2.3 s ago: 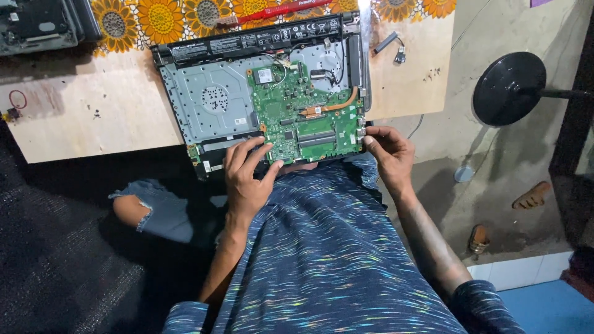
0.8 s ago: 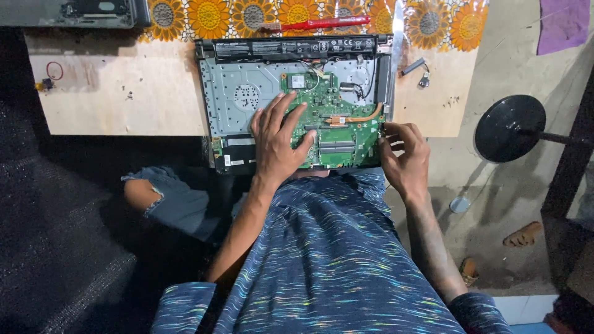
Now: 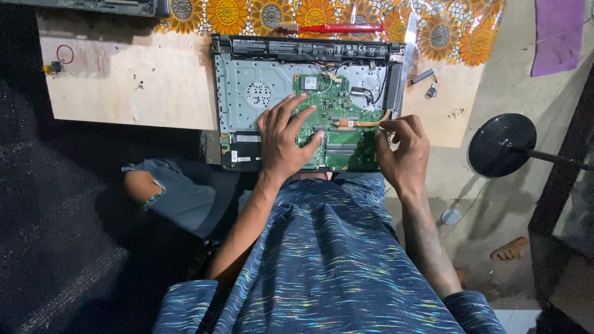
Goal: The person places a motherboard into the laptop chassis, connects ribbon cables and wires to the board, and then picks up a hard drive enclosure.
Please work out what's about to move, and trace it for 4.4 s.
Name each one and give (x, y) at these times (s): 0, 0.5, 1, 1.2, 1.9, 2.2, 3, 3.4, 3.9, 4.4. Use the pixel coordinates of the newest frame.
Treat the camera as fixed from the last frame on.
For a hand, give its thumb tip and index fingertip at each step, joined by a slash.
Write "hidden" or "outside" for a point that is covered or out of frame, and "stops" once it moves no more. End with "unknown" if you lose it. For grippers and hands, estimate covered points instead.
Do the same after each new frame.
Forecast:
black display cable with connector: (359, 91) (359, 91) (359, 91) (359, 90) (364, 80) (357, 86) (351, 83) stops
right hand: (380, 133)/(380, 126) (372, 123)/(368, 119) (378, 93)/(371, 89) (364, 94)/(361, 91) (368, 81)/(360, 77) (361, 91)/(354, 82) (347, 82)/(353, 74) (343, 81)/(350, 75) (348, 80)/(354, 76) (348, 81)/(355, 76)

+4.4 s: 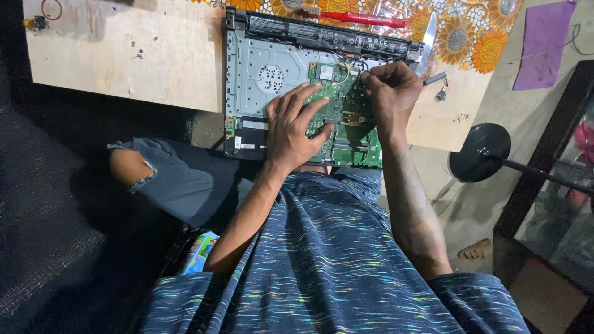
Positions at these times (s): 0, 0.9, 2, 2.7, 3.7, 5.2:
left hand: (331, 122)/(329, 100) (332, 123)/(326, 100) (333, 122)/(329, 100) (333, 124)/(327, 100) (349, 94)/(342, 67) (342, 79)/(344, 50)
right hand: (364, 76)/(371, 71) (363, 74)/(370, 73) (367, 77)/(366, 74) (367, 77)/(370, 71) (359, 62)/(361, 53) (365, 66)/(354, 66)

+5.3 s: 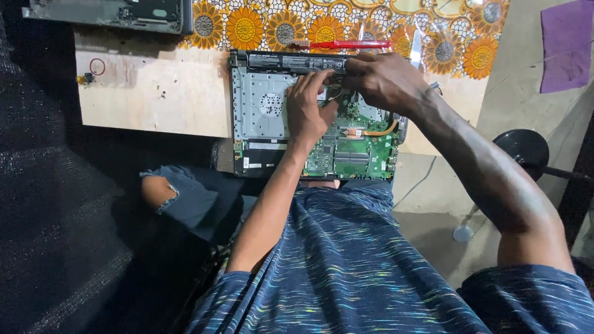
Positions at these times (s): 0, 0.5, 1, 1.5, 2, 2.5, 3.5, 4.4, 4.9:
left hand: (335, 95)/(331, 71) (334, 97)/(332, 74) (337, 96)/(332, 73) (341, 102)/(343, 87) (337, 97)/(338, 84) (335, 97)/(340, 80) (336, 97)/(339, 86) (321, 96)/(327, 85) (326, 96)/(328, 87)
right hand: (348, 85)/(343, 84) (349, 81)/(333, 83) (357, 79)/(352, 82) (348, 97)/(351, 86) (344, 95)/(353, 87) (345, 95)/(354, 85) (345, 90)/(352, 89) (335, 83)/(336, 76) (336, 81)/(336, 77)

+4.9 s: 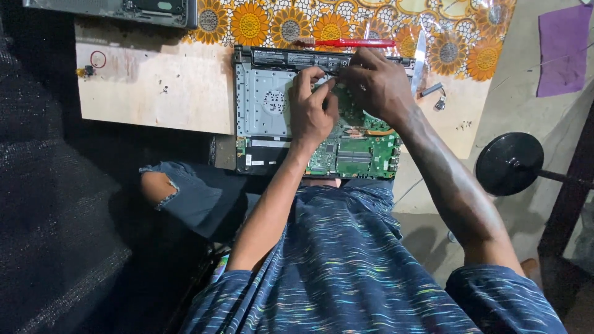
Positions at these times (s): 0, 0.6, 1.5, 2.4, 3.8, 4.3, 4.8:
left hand: (330, 94)/(333, 84) (330, 94)/(333, 83) (331, 95)/(335, 81) (327, 95)/(333, 82) (332, 98)/(335, 87) (298, 106)/(307, 92) (304, 105)/(310, 92)
right hand: (341, 79)/(342, 75) (350, 77)/(343, 76) (342, 91)/(348, 80) (342, 87)/(346, 80) (339, 93)/(341, 85) (328, 94)/(324, 92) (327, 96)/(330, 96)

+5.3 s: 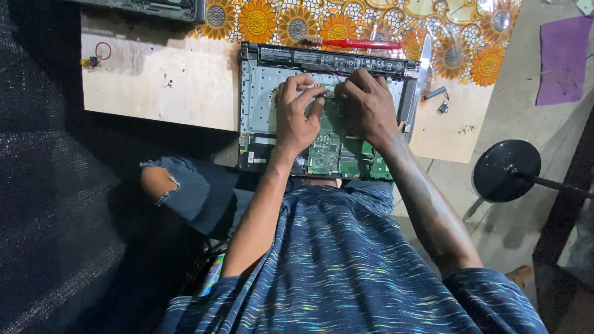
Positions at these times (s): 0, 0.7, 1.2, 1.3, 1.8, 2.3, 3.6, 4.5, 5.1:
left hand: (318, 98)/(324, 93) (330, 102)/(327, 104) (330, 104)/(327, 104) (330, 104)/(326, 104) (329, 100)/(327, 101) stops
right hand: (339, 96)/(338, 94) (343, 109)/(343, 102) (344, 96)/(342, 91) (344, 98)/(341, 93) stops

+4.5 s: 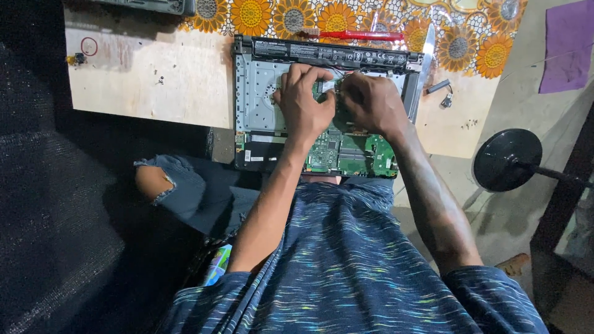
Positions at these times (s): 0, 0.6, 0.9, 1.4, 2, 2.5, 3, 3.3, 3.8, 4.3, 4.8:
left hand: (329, 93)/(329, 81) (326, 93)/(325, 79) (324, 93)/(326, 80) (327, 94)/(325, 80) (328, 94)/(325, 81) (327, 94)/(327, 80) (329, 91)/(323, 83) (327, 92)/(325, 85) (330, 99)/(324, 94) (325, 101)/(328, 95) (319, 105)/(330, 100)

